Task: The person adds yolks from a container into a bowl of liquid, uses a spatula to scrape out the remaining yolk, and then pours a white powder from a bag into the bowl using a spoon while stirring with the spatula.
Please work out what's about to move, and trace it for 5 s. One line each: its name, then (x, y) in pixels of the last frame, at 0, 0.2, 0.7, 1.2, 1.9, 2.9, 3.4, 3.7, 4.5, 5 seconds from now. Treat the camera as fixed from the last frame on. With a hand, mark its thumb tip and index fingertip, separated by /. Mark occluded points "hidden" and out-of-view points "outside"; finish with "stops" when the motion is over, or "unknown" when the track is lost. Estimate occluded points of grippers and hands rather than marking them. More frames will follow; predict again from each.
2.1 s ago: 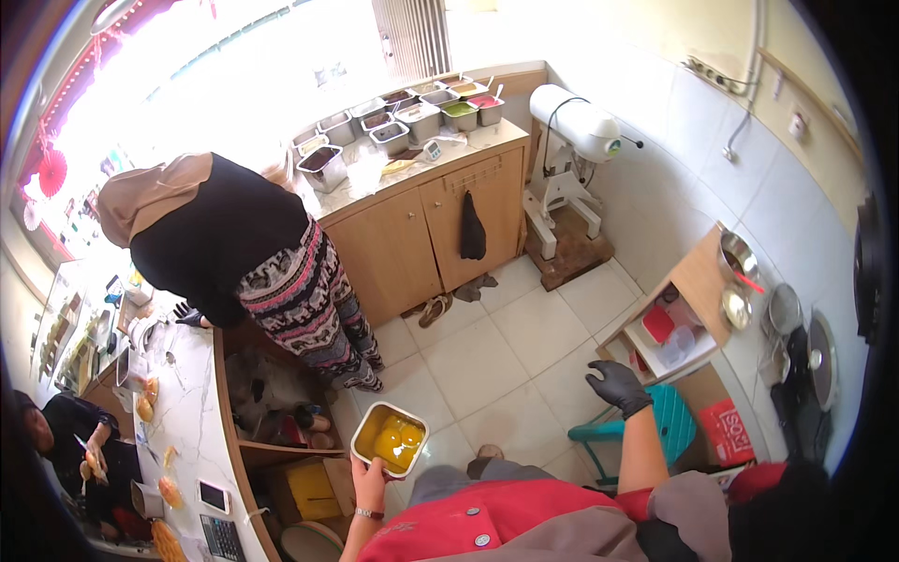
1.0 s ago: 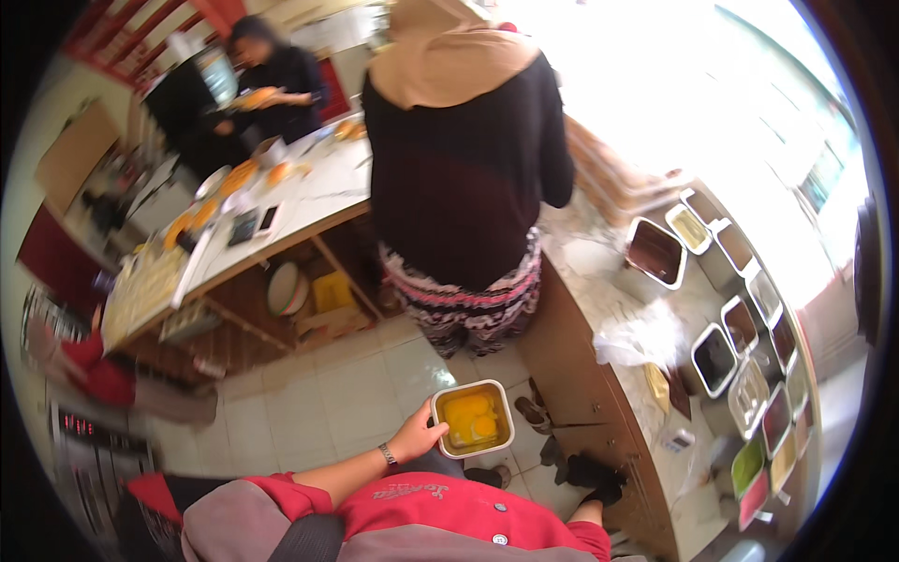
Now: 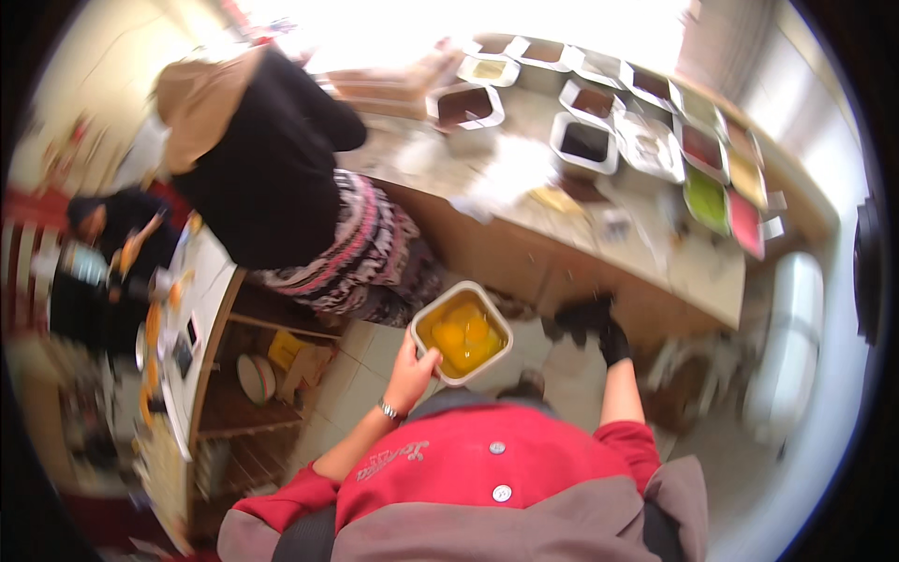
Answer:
square steel container: (462, 333) (499, 336) (592, 445) (646, 557) outside outside outside outside stops
left hand: (436, 351)/(430, 322) (465, 347)/(474, 307) (578, 431)/(610, 419) (661, 545)/(670, 540) outside outside outside outside outside outside
right hand: (603, 325)/(604, 315) (592, 344)/(581, 329) (587, 489)/(602, 464) outside outside outside outside outside outside outside

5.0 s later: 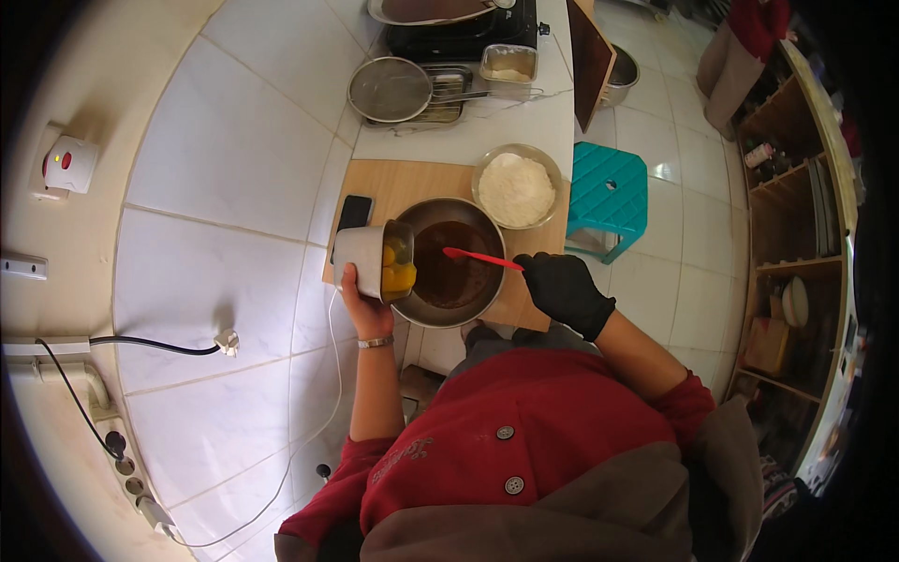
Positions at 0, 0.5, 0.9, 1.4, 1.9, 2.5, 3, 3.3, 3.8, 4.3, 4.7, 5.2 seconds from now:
square steel container: (375, 260) (386, 263) (364, 264) (364, 262) (366, 259) (324, 244) (325, 235) (322, 236) (320, 224) (337, 225) (337, 226) (349, 223)
red spatula: (480, 257) (485, 257) (482, 251) (479, 255) (480, 259) (477, 259) (489, 247) (479, 249) (378, 196) (399, 209) (404, 224) (380, 219)
left hand: (347, 267)/(359, 250) (377, 270)/(346, 257) (355, 295)/(305, 260) (352, 301)/(294, 255) (357, 299)/(297, 250) (280, 256)/(298, 225) (276, 245)/(296, 216) (273, 245)/(293, 218) (265, 230)/(292, 201) (289, 230)/(312, 201) (284, 232)/(312, 199) (281, 218)/(317, 192)
right hand: (529, 273)/(527, 266) (534, 277)/(528, 266) (534, 277)/(526, 261) (531, 289)/(524, 272) (535, 294)/(527, 279) (536, 296)/(526, 276) (542, 281)/(537, 264) (540, 283)/(530, 265) (476, 255)/(449, 209) (452, 267)/(434, 223) (467, 277)/(440, 235) (443, 246)/(407, 216)

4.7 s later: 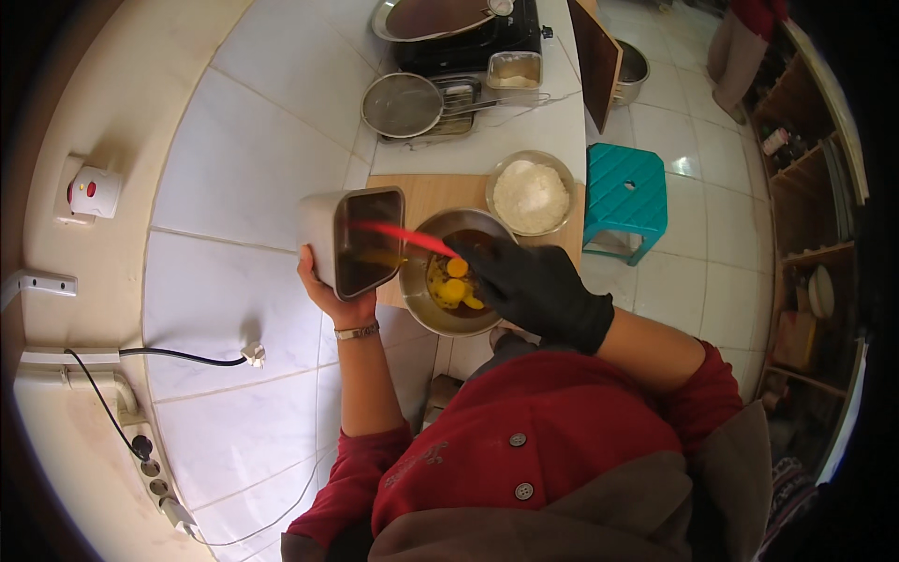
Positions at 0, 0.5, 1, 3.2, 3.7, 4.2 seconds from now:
square steel container: (354, 242) (365, 239) (362, 242) (359, 246) (360, 231) (375, 233)
red spatula: (413, 237) (388, 234) (403, 244) (436, 258) (438, 213) (421, 230)
right hand: (479, 286)/(450, 246) (453, 256)/(415, 229) (467, 263)/(421, 239) (505, 275)/(473, 247) (487, 257)/(467, 224) (484, 260)/(449, 227)

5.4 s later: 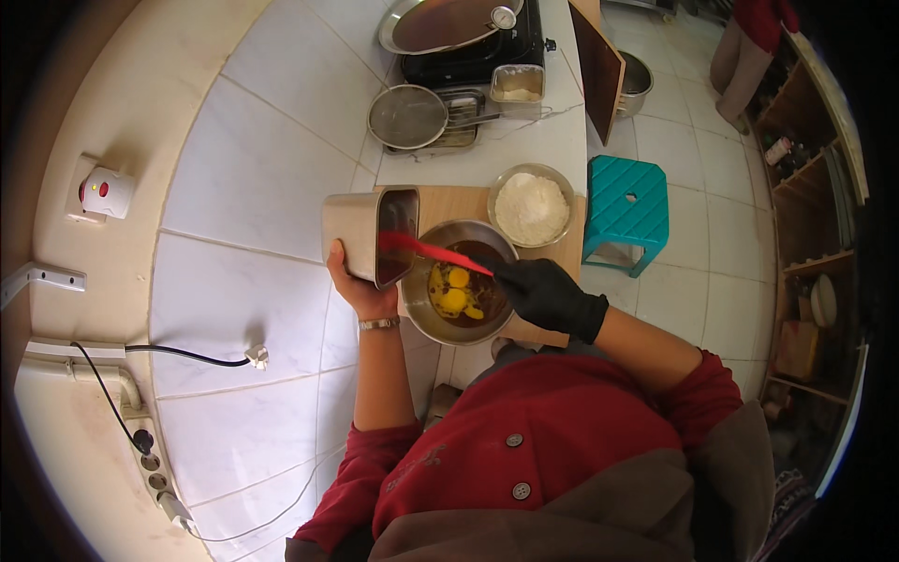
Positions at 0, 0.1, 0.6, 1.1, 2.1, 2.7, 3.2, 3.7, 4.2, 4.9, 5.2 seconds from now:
square steel container: (371, 237) (370, 236) (368, 241) (379, 241) (387, 244) (377, 252) (381, 249) (375, 247) (359, 235) (385, 195) (393, 198)
red spatula: (438, 253) (443, 217) (439, 256) (420, 251) (448, 241) (454, 222) (453, 274) (468, 269) (478, 269) (492, 261) (511, 283)
left hand: (332, 243)/(353, 215) (330, 244)/(351, 215) (322, 260)/(341, 219) (332, 244)/(355, 216) (341, 260)/(359, 224) (342, 262)/(355, 230) (349, 265)/(360, 234) (350, 260)/(352, 236) (324, 257)/(338, 231) (369, 200)/(396, 195) (391, 198)/(414, 194)
right hand: (504, 278)/(483, 250) (500, 266)/(477, 235) (502, 286)/(482, 259) (477, 276)/(447, 253) (489, 262)/(469, 243) (504, 256)/(482, 237) (499, 285)/(492, 281) (525, 283)/(511, 269) (533, 286)/(517, 270) (527, 284)/(523, 268) (552, 272)/(567, 242)

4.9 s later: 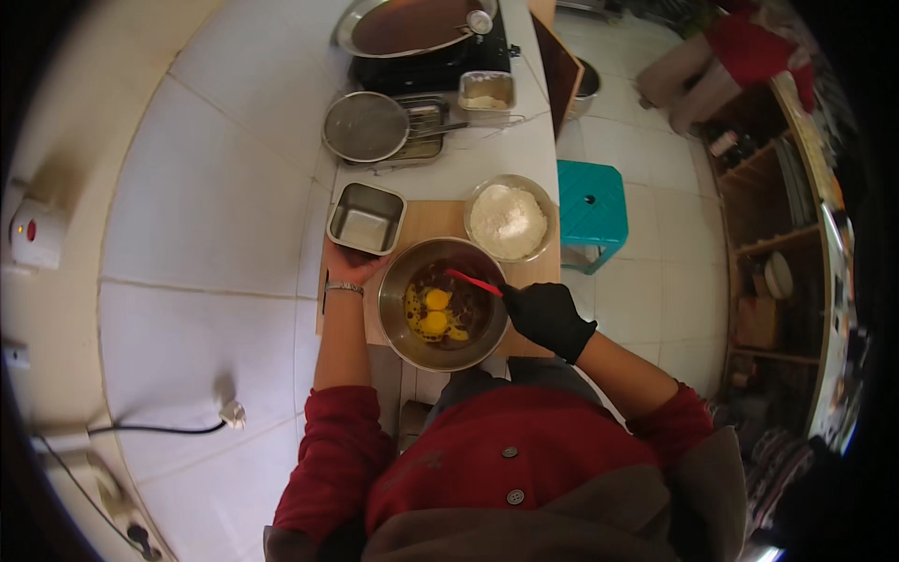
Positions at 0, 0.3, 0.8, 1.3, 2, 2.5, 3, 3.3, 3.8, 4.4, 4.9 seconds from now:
square steel container: (367, 219) (376, 214) (372, 206) (414, 224) stops
red spatula: (475, 281) (498, 302) (498, 302) hidden hidden hidden hidden hidden hidden hidden hidden
left hand: (330, 221)/(357, 214) (350, 217)/(375, 211) (351, 221)/(356, 216) (637, 206)/(624, 184) (728, 394)/(728, 384) (694, 379)/(695, 371) (645, 471)/(645, 463) (657, 447)/(656, 442) (669, 422)/(669, 421) (723, 408)/(728, 406) (765, 387)/(758, 394)
right hand: (513, 301)/(506, 284) (548, 289)/(558, 257) (695, 364)/(684, 327) outside/(748, 558) (570, 494)/(561, 496) (581, 524)/(573, 523) (641, 448)/(637, 444) (657, 430)/(654, 425) (674, 405)/(673, 402) (726, 399)/(729, 394) (760, 386)/(800, 353)

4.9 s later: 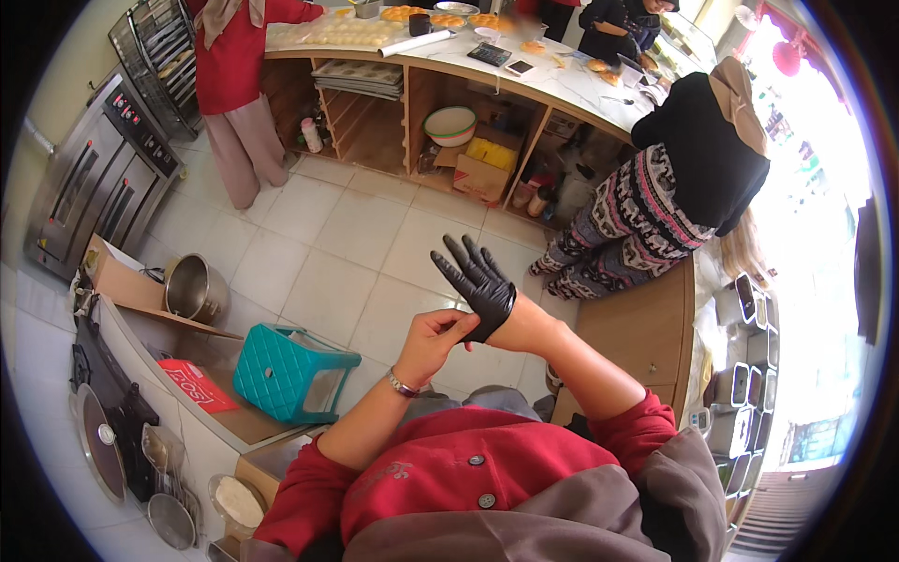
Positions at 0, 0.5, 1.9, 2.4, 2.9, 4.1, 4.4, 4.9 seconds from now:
left hand: (469, 320)/(481, 321) (472, 281)/(491, 302) (476, 251)/(481, 247) (435, 257)/(443, 259) (444, 251)/(445, 249) (503, 302)/(505, 286) (503, 311)/(502, 300) (471, 282)/(469, 279)
right hand: (460, 335)/(440, 256) (491, 307)/(455, 282) (488, 250)/(487, 205) (479, 315)/(459, 287) (465, 329)/(456, 323) (590, 301)/(569, 321) (584, 310)/(553, 326) (546, 294)/(538, 320)

